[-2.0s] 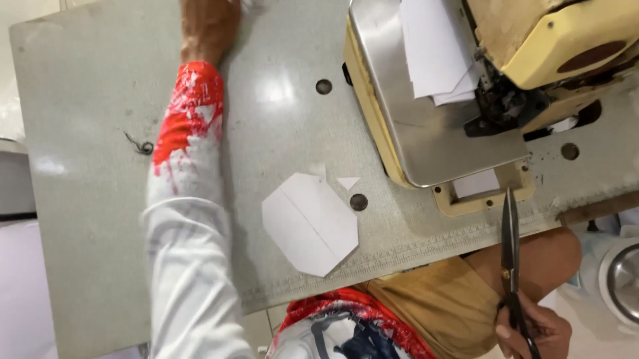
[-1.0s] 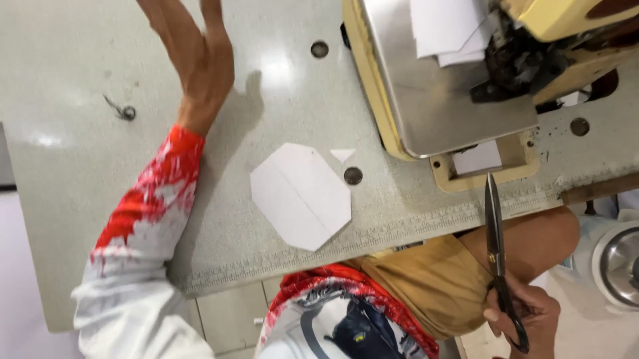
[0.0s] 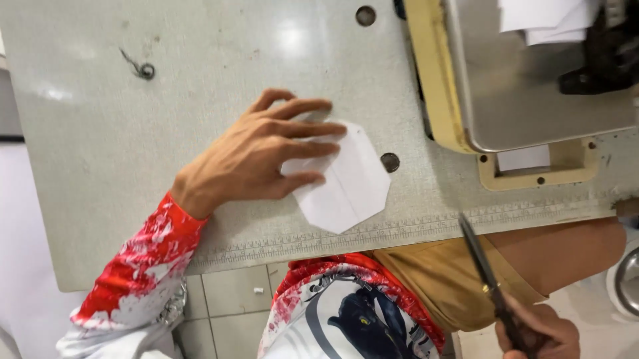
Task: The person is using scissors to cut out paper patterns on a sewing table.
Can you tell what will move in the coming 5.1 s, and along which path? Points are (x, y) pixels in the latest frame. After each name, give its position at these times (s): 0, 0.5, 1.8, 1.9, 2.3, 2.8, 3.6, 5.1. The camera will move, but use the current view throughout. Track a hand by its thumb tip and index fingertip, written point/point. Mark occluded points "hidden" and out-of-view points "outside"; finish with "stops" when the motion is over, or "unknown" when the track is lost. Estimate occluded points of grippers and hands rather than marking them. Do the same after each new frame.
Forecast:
black tailor scissors: (491, 286) (475, 343) (427, 295) (428, 296) (431, 299) (431, 303) (420, 287) (410, 280)
white octagonal paper pattern: (337, 177) (356, 169) (356, 174) (356, 174) (358, 173) (357, 174) stops
left hand: (328, 182)/(340, 154) (319, 189)/(332, 140) stops
right hand: (499, 348)/(507, 295) outside/(499, 343) outside/(444, 305) outside/(445, 306) outside/(449, 309) outside/(449, 312) (442, 352)/(438, 297) (425, 358)/(430, 293)

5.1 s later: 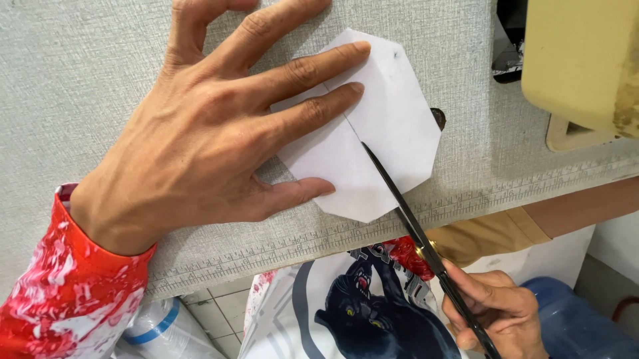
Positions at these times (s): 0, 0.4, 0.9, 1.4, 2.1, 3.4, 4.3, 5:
black tailor scissors: (426, 248) (422, 241) (422, 240) (416, 232) (416, 231) (417, 227) (407, 212) (404, 205)
white octagonal paper pattern: (360, 127) (361, 129) (358, 131) (358, 133) (354, 136) (352, 139) stops
left hand: (350, 184)/(349, 89) (351, 188)/(371, 65) (349, 187)/(369, 48) (338, 191)/(365, 46) (335, 192)/(366, 42) (331, 200)/(361, 40) (331, 208)/(352, 23) (335, 214)/(339, 9)
right hand: (451, 340)/(450, 262) (452, 330)/(445, 256) (445, 334)/(449, 256) (445, 329)/(439, 248) (448, 326)/(437, 245) (452, 323)/(443, 243) (437, 312)/(434, 229) (439, 306)/(430, 219)

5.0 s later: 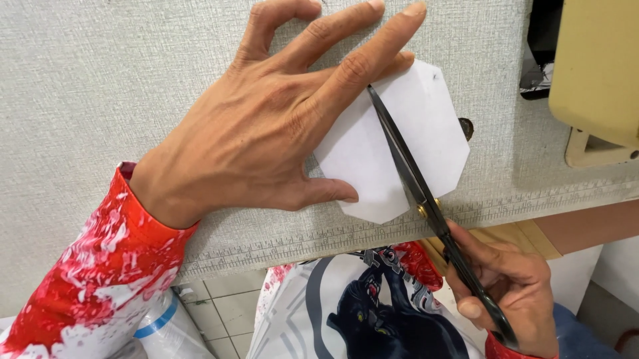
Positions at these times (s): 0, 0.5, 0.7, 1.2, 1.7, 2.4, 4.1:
black tailor scissors: (427, 207) (427, 207) (428, 208) (425, 204) (538, 215) (540, 98) outside
white octagonal paper pattern: (391, 139) (389, 139) (391, 140) (388, 142) (427, 149) (386, 147) outside
left hand: (366, 208)/(406, 21) (368, 213)/(403, 21) (378, 215)/(403, 20) (359, 214)/(403, 22) (405, 198)/(438, 63) (340, 139)/(331, 82) unknown
right hand: (459, 304)/(451, 222) (446, 302)/(451, 224) (453, 302)/(454, 224) (451, 301)/(456, 221) (527, 289)/(559, 251) (525, 181)/(546, 136) outside

